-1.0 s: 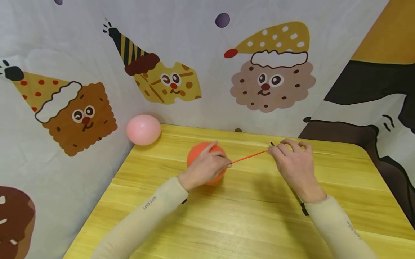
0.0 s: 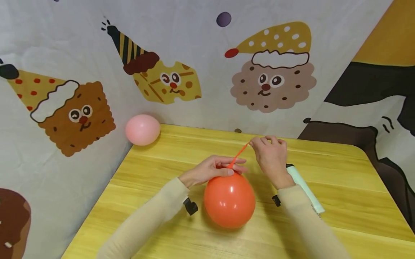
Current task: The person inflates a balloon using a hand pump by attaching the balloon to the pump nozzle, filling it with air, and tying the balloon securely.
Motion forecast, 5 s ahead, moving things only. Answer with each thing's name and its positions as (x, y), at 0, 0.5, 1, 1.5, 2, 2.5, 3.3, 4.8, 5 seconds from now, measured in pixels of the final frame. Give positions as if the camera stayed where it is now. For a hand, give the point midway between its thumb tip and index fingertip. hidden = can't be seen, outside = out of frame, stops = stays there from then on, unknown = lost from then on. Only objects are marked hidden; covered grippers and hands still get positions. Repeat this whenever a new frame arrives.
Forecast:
orange-red balloon: (230, 200) (229, 187) (219, 167) (222, 168) (226, 175) (233, 193) (232, 198) stops
left hand: (242, 167) (235, 155) (243, 165) (241, 166) (238, 163) (238, 165) (239, 171) (242, 164) (242, 164)
right hand: (252, 144) (244, 167) (243, 171) (243, 172) (246, 168) (239, 164) (240, 170) (247, 174) (249, 174)

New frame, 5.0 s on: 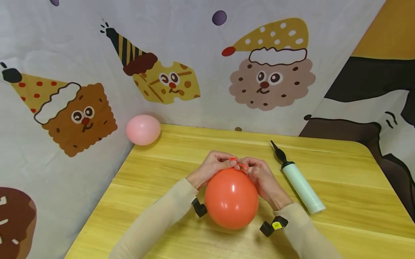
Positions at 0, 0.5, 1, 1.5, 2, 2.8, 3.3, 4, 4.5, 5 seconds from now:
orange-red balloon: (231, 199) (230, 200) (233, 198) (237, 192) (235, 198) (226, 203) (224, 205) (229, 198) (233, 191) (226, 180)
left hand: (240, 162) (239, 164) (240, 161) (241, 160) (239, 163) (239, 169) (239, 170) (238, 164) (240, 162) (231, 154)
right hand: (247, 172) (247, 174) (243, 167) (250, 162) (248, 162) (243, 164) stops

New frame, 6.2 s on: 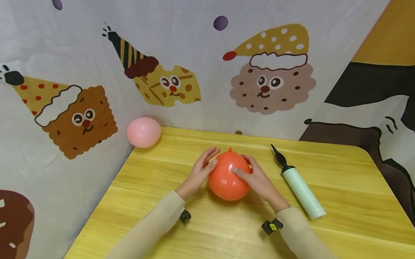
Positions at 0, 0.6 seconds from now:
orange-red balloon: (230, 176) (209, 157)
left hand: (219, 154) (201, 156)
right hand: (238, 162) (245, 154)

